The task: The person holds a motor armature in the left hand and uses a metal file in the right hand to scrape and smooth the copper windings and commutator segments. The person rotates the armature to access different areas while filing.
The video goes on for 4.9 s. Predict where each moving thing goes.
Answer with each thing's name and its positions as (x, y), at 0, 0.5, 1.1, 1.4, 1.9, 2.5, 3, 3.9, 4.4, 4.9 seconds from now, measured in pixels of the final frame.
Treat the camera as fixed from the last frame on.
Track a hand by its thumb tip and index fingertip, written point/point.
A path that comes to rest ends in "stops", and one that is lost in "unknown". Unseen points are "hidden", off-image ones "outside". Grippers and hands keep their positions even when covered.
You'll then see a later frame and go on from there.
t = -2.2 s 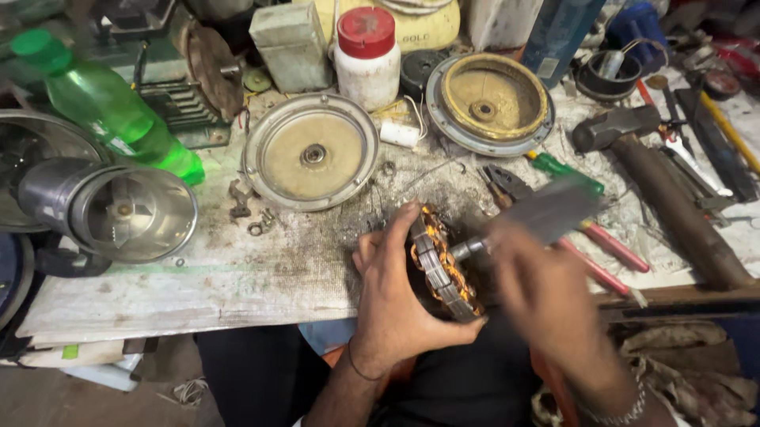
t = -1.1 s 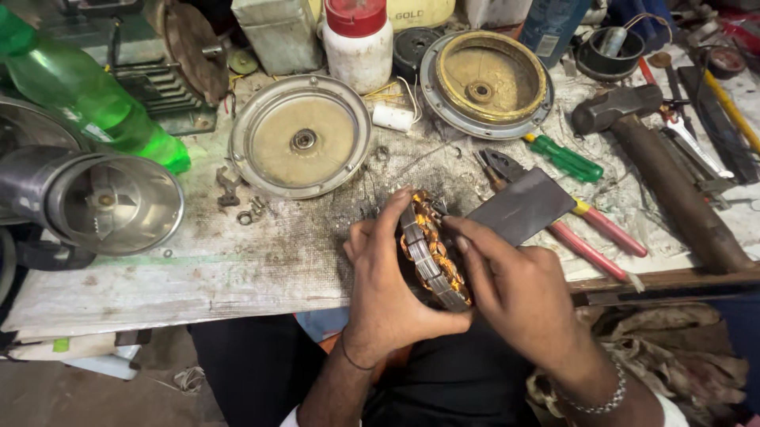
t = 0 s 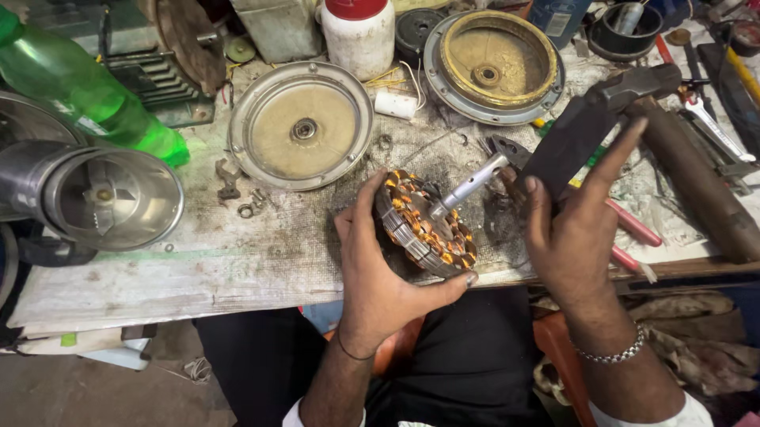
copper-wound motor armature with shaft: (427, 223) (427, 221) (430, 220) (431, 220) (436, 219) (435, 221) (448, 223) (455, 217) (437, 210) (429, 212)
dark gray sandpaper piece: (568, 147) (532, 156) (511, 173) (513, 174) (517, 175) (513, 178) (514, 181) (554, 183) (547, 211) (545, 215)
left hand: (463, 280)/(377, 176) (464, 274)/(373, 172) (470, 273)/(376, 170) (472, 272)/(377, 170) (475, 270)/(377, 168) (475, 272)/(377, 171) (504, 279)/(408, 173) (489, 255)/(451, 203) (468, 243)/(424, 198) (457, 239)/(414, 198)
right hand: (540, 187)/(642, 135) (518, 183)/(555, 141) (510, 190)/(542, 137) (505, 192)/(542, 137) (504, 191)/(540, 139) (504, 193)/(532, 145) (512, 194)/(540, 146) (548, 198)/(579, 177) (543, 212)/(568, 204) (526, 220)/(556, 220)

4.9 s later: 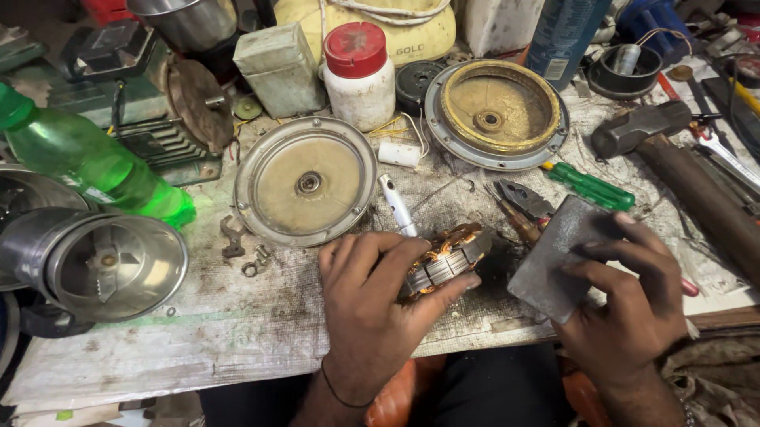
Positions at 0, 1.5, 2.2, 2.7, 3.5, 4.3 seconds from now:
copper-wound motor armature with shaft: (439, 261) (468, 264) (472, 259) (467, 262) (470, 258) (451, 257)
dark gray sandpaper piece: (563, 257) (547, 305) (523, 310) (552, 277) (535, 276) (606, 253)
left hand: (470, 289)/(423, 247) (505, 297)/(472, 257) (469, 279)/(475, 252) (506, 290)/(468, 255) (505, 283)/(486, 248) (489, 278)/(456, 246)
right hand: (543, 263)/(576, 263) (513, 319)/(535, 306) (484, 321)/(499, 293) (571, 290)/(552, 248) (524, 283)/(518, 257) (675, 250)/(603, 225)

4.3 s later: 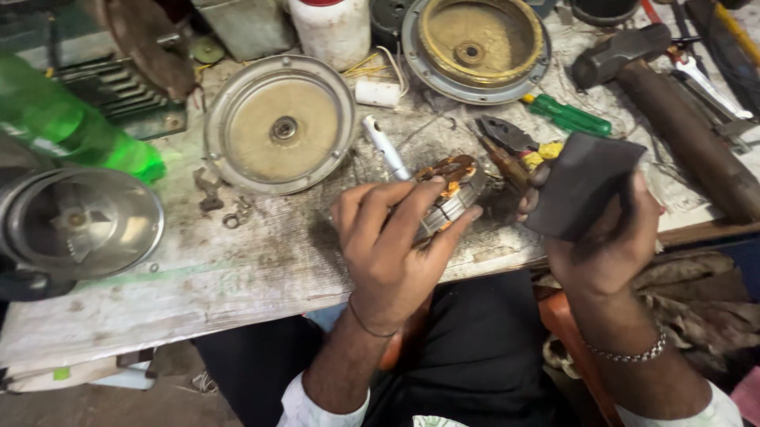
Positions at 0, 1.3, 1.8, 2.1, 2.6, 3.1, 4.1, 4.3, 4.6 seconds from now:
copper-wound motor armature with shaft: (435, 198) hidden (439, 195) (439, 194) (446, 196) (451, 193) stops
dark gray sandpaper piece: (582, 186) (565, 177) (563, 179) (520, 206) (509, 224) (505, 233) (518, 217) (502, 234) (518, 212)
right hand: (645, 178)/(580, 159) (611, 151)/(560, 146) (610, 151)/(553, 148) (508, 228)/(515, 180) (488, 247)/(495, 208) (486, 252)/(492, 218) (484, 243)/(495, 204) (474, 262)/(478, 223) (490, 237)/(499, 198)

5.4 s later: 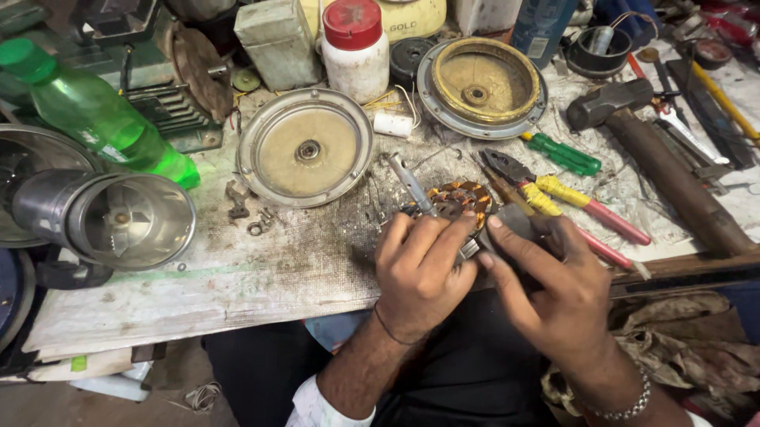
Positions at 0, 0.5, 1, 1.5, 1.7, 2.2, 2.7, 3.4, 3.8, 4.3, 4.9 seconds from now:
dark gray sandpaper piece: (514, 234) (513, 235) (512, 237) (518, 236) (508, 242) (525, 226) (512, 232) (502, 255) (496, 267) (499, 259) (496, 260)
right hand: (491, 260)/(499, 219) (490, 260)/(496, 223) (490, 263)/(500, 225) (495, 261)/(502, 226) (487, 270)/(489, 236) (495, 246)/(503, 210) (491, 259)/(497, 220) (491, 270)/(500, 221) (481, 287)/(481, 236) (496, 272)/(495, 230) (487, 280)/(489, 236)

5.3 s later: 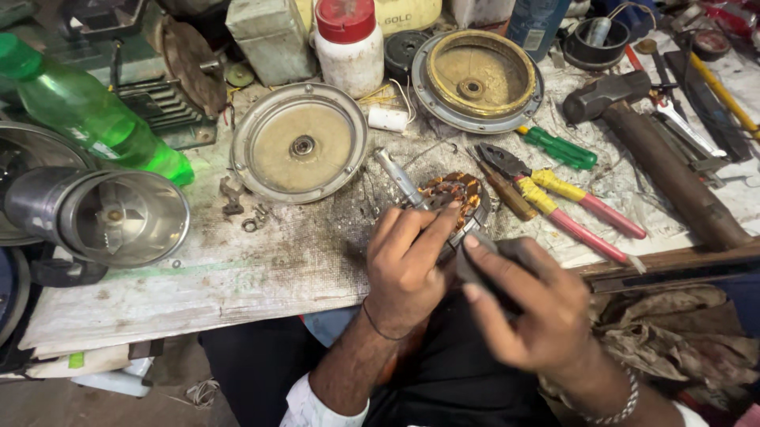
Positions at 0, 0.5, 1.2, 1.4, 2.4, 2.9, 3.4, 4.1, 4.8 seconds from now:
dark gray sandpaper piece: (481, 266) (483, 257) (492, 247) (507, 233) (501, 232) (492, 240) (490, 242) (502, 226) (489, 243)
left hand: (457, 240)/(454, 202) (464, 240)/(457, 201) (470, 238)/(458, 200) (470, 244)/(461, 206) (470, 243)/(460, 207) (456, 250)/(454, 209) (450, 246)/(456, 206) (467, 248)/(453, 203) (453, 256)/(452, 209)
right hand: (476, 276)/(478, 234) (474, 279)/(474, 234) (485, 266)/(487, 224) (496, 251)/(502, 209) (493, 252)/(502, 212) (484, 261)/(493, 219) (481, 263)/(483, 222) (483, 240)/(492, 200) (480, 263)/(483, 221)

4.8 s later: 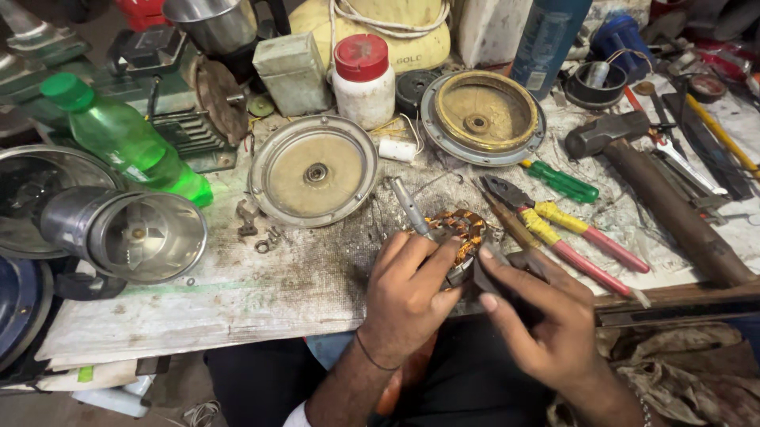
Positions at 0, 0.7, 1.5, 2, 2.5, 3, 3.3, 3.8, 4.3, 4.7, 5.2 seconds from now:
dark gray sandpaper piece: (494, 272) (504, 260) (507, 255) (503, 261) (504, 257) (497, 268) (501, 262) (500, 260) (497, 270) (503, 262) (504, 259)
left hand: (458, 284)/(458, 237) (471, 285)/(460, 239) (475, 275)/(461, 238) (472, 274)/(458, 235) (472, 270)/(458, 235) (463, 278)/(454, 235) (468, 270)/(456, 238) (466, 271)/(456, 235) (461, 272)/(456, 233) (468, 269)/(456, 234) (469, 271)/(456, 234)
right hand: (485, 291)/(488, 250) (497, 274)/(501, 233) (498, 273)/(503, 232) (498, 278)/(504, 234) (499, 276)/(505, 235) (489, 291)/(495, 249) (490, 284)/(499, 241) (488, 281)/(497, 240) (489, 290)/(493, 245) (493, 280)/(502, 238) (497, 278)/(502, 240)

